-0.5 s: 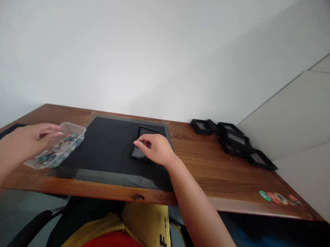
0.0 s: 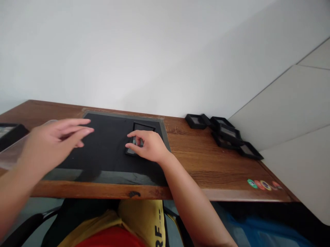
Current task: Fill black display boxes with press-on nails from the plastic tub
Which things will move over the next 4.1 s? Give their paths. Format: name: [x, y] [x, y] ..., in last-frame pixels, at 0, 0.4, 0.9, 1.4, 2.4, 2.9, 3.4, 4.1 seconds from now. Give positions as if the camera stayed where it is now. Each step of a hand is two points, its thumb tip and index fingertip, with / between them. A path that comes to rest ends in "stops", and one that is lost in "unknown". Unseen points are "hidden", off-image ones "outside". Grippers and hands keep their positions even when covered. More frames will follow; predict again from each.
small pale press-on nail: hidden hidden [129, 137] [133, 137] [121, 160] [124, 157] [129, 139] [128, 138]
left hand: [87, 131]/[85, 123] [128, 130]/[123, 124] [129, 135]/[128, 126] [131, 138]/[127, 133] [128, 155]/[124, 155] [123, 157]/[120, 159] [127, 139]/[129, 141] [132, 141]/[132, 135]
right hand: [126, 145]/[127, 138] [130, 140]/[130, 132] [130, 139]/[130, 137] [132, 135]/[132, 137] [133, 132]/[134, 137] [131, 135]/[133, 140] [128, 143]/[128, 140] [130, 137]/[128, 139]

